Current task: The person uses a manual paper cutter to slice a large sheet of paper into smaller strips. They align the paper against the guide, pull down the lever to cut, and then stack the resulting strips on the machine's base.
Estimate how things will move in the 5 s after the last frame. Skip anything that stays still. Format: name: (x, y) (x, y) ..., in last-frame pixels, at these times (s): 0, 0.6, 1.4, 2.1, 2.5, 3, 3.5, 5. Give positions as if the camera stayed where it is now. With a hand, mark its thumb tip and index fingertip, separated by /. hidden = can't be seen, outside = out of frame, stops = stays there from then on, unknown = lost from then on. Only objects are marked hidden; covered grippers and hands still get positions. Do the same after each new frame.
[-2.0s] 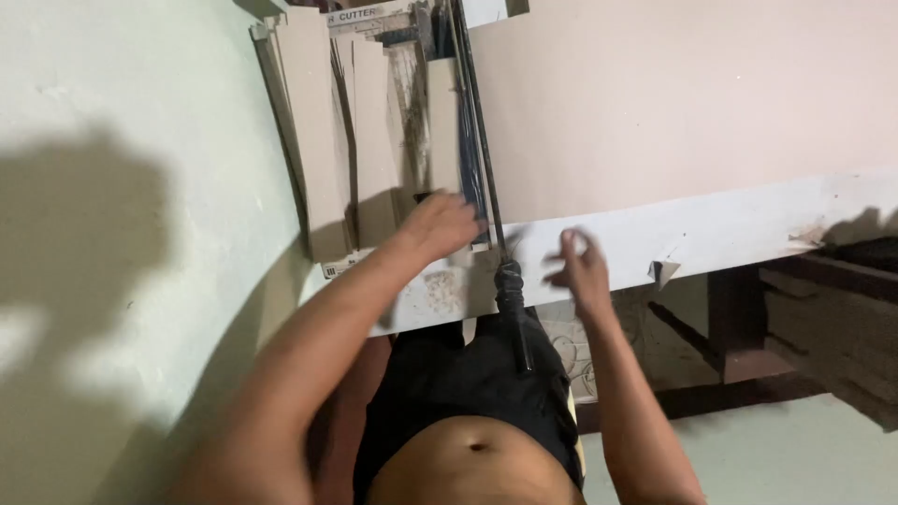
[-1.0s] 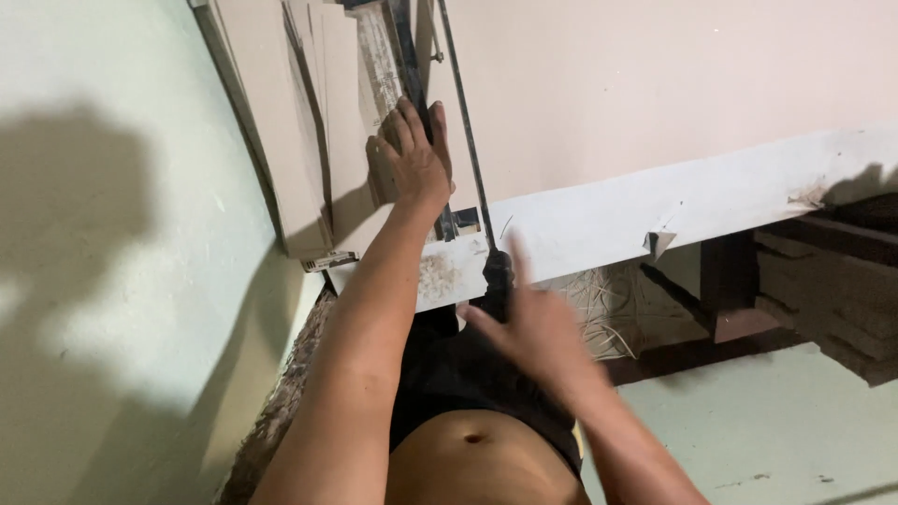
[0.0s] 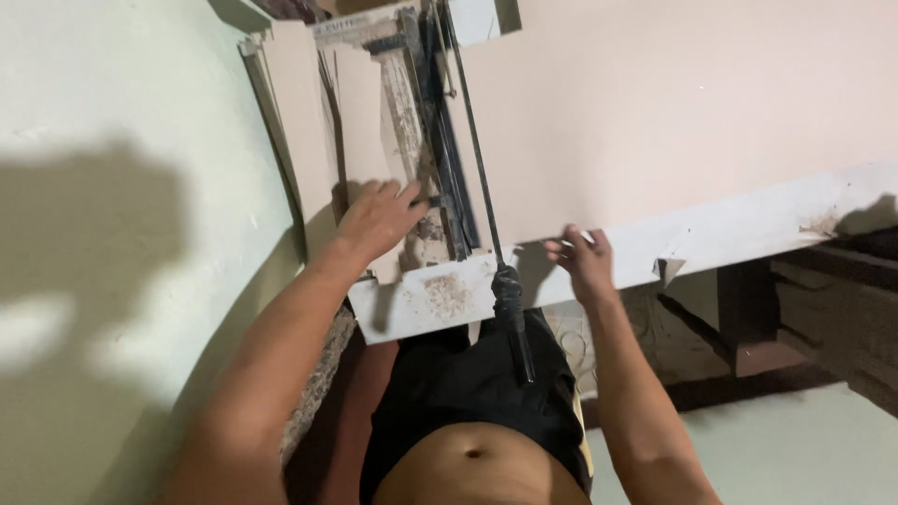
large beige paper sheet: (673, 123) (675, 105) (675, 105) (651, 114) (663, 114) (663, 114) (698, 108) (691, 105)
beige paper strip: (369, 168) (364, 148) hidden hidden hidden hidden hidden hidden
beige paper strip: hidden hidden (429, 145) (361, 146) (361, 146) hidden hidden hidden
beige paper strip: hidden hidden hidden hidden hidden (459, 124) (353, 142) (353, 143)
left hand: (402, 219)/(415, 213) (459, 206)/(446, 135) (453, 237)/(449, 242) (470, 215)/(452, 143) (457, 212)/(446, 143) (469, 204)/(469, 168) (376, 232)/(382, 234) (485, 221)/(478, 221)
right hand: (571, 227)/(576, 227) (494, 281)/(523, 238) (564, 232)/(568, 233) (544, 211)/(545, 217) (473, 322)/(510, 258) (504, 317)/(529, 265) (598, 206)/(601, 221) (540, 266)/(537, 258)

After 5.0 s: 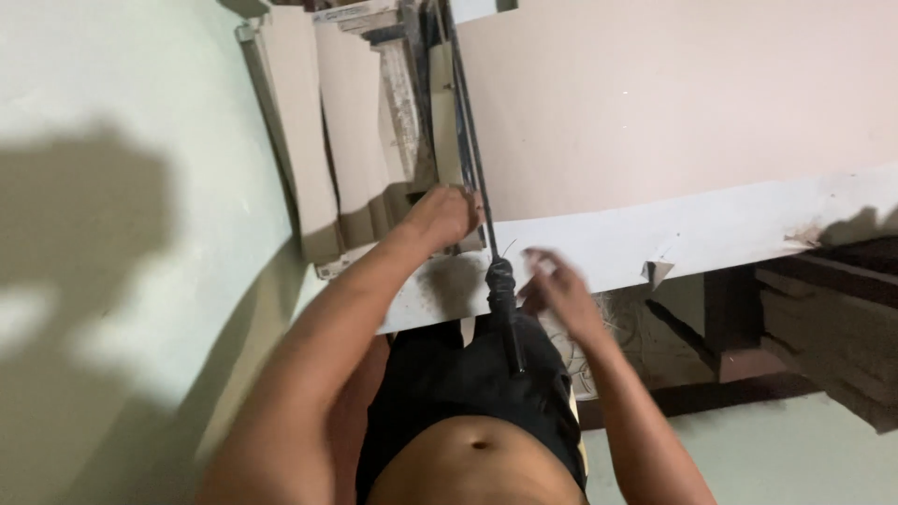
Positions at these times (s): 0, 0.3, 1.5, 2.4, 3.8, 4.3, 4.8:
large beige paper sheet: (681, 105) (684, 115) (658, 112) (675, 126) (680, 107) (684, 114) (639, 112)
beige paper strip: (446, 129) (368, 149) (364, 135) hidden hidden hidden hidden
beige paper strip: hidden hidden hidden hidden (425, 134) (365, 148) (354, 141)
left hand: (477, 216)/(470, 216) (382, 229)/(393, 227) (459, 207)/(450, 131) (406, 227)/(416, 222) (455, 235)/(456, 240) (397, 217)/(407, 212) (465, 207)/(449, 132)
right hand: (530, 259)/(527, 253) (583, 207)/(583, 221) (480, 303)/(506, 256) (555, 230)/(550, 242) (546, 219)/(545, 229) (575, 197)/(565, 214) (534, 206)/(526, 224)

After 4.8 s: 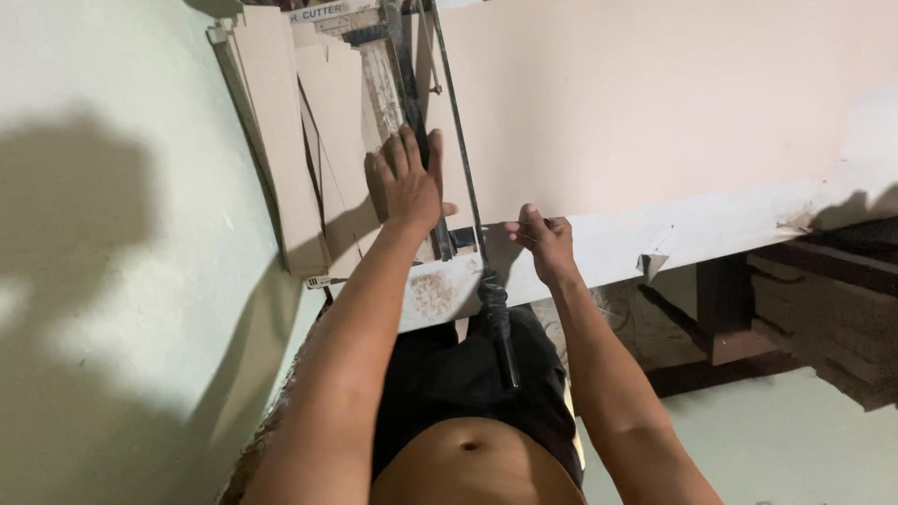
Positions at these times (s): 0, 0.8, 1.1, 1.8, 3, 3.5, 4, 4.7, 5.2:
large beige paper sheet: (631, 109) (661, 103) (662, 107) (626, 119) (644, 100) outside (781, 137) (682, 84) (681, 119)
beige paper strip: hidden (442, 118) (390, 143) (341, 150) hidden hidden hidden hidden hidden
beige paper strip: hidden hidden hidden hidden (397, 140) (352, 150) stops
left hand: (455, 210)/(435, 134) (459, 205)/(468, 148) (417, 243)/(417, 257) (443, 203)/(441, 156) (436, 250)/(436, 255) (403, 251)/(406, 229) (421, 309)/(414, 288) (400, 350)/(392, 327) (420, 340)/(413, 317)
right hand: (526, 205)/(518, 224) (494, 316)/(508, 281) (573, 203)/(570, 210) (529, 217)/(528, 222) (596, 221)/(611, 221) outside unknown

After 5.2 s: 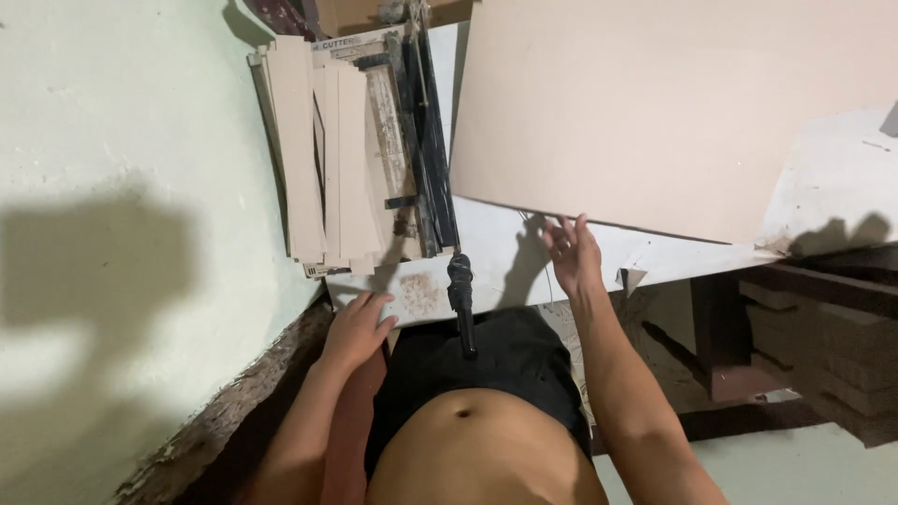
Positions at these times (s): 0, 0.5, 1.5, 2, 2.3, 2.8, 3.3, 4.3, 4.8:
large beige paper sheet: (624, 129) (633, 142) (566, 116) (558, 119) (567, 114) (567, 114) (567, 114) (562, 125) (569, 122)
left hand: (393, 317)/(391, 298) (395, 297)/(394, 280) (436, 194)/(425, 133) (432, 200)/(424, 124) (415, 192)/(424, 122) (418, 187)/(425, 125) (414, 192)/(424, 124) (437, 208)/(426, 145) (433, 209)/(426, 143)
right hand: (580, 213)/(573, 219) (580, 219)/(592, 230) (543, 205)/(544, 212) (540, 199)/(549, 211) (511, 212)/(513, 232) (456, 298)/(472, 253) (449, 299)/(472, 251) (506, 208)/(508, 217) (457, 294)/(468, 251)

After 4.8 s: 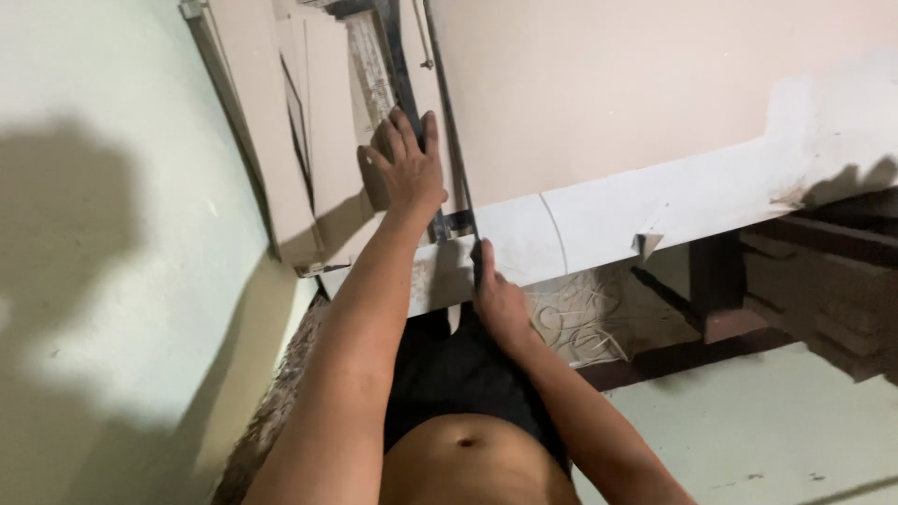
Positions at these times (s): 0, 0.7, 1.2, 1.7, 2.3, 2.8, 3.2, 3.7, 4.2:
large beige paper sheet: (606, 84) (626, 81) (586, 93) (605, 75) (605, 75) (605, 75) (607, 87) (573, 96) (590, 86)
beige paper strip: (432, 101) (345, 138) (336, 127) (336, 127) hidden hidden hidden hidden hidden
beige paper strip: hidden hidden hidden (433, 95) (442, 110) (335, 126) (311, 119) stops
left hand: (443, 194)/(431, 116) (382, 233)/(383, 240) (453, 189)/(430, 113) (444, 191)/(429, 110) (452, 192)/(454, 183) (350, 219)/(357, 221) (367, 211)/(377, 202) (452, 193)/(436, 116) (447, 195)/(431, 110)
right hand: (482, 293)/(490, 244) (563, 185)/(566, 195) (520, 197)/(519, 205) (482, 281)/(491, 238) (500, 299)/(523, 244) (521, 243)/(530, 232) (573, 191)/(575, 211) (531, 200)/(528, 205) (472, 279)/(491, 245)

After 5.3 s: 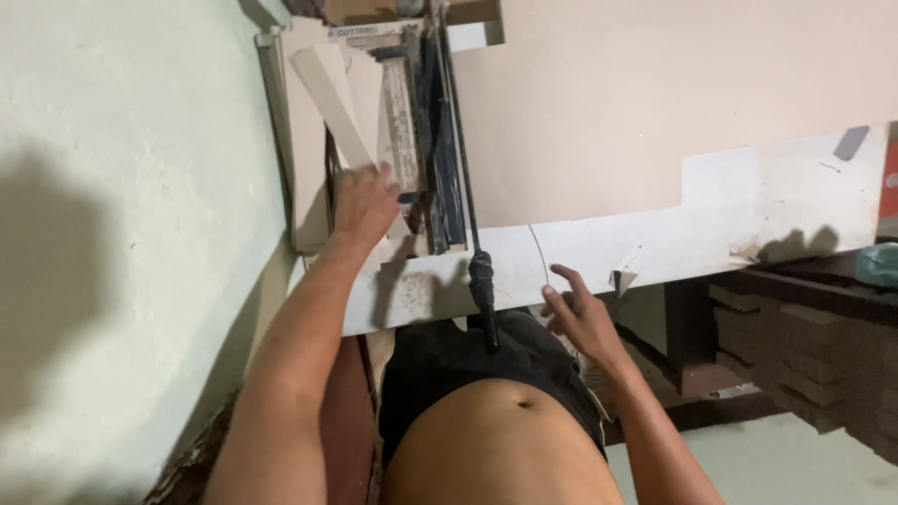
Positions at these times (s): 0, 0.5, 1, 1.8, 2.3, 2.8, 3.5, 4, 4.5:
large beige paper sheet: (568, 129) (568, 129) (568, 129) (571, 132) (562, 153) (549, 133) (543, 129) (549, 134) (549, 134)
beige paper strip: (341, 126) (359, 138) hidden hidden hidden hidden hidden hidden hidden
left hand: (395, 204)/(389, 187) (379, 179)/(362, 139) (362, 144)/(310, 101) (351, 168)/(303, 122) (406, 187)/(394, 147) (454, 198)/(438, 158) (453, 204)/(440, 149) (433, 206)/(437, 138) (429, 181)/(438, 131)
right hand: (542, 287)/(550, 269) (584, 304)/(594, 287) (581, 302)/(591, 288) (553, 213)/(561, 224) (540, 230)/(541, 237) (526, 216)/(526, 224) (522, 215)/(519, 223) (489, 242)/(498, 229) (460, 291)/(491, 250)

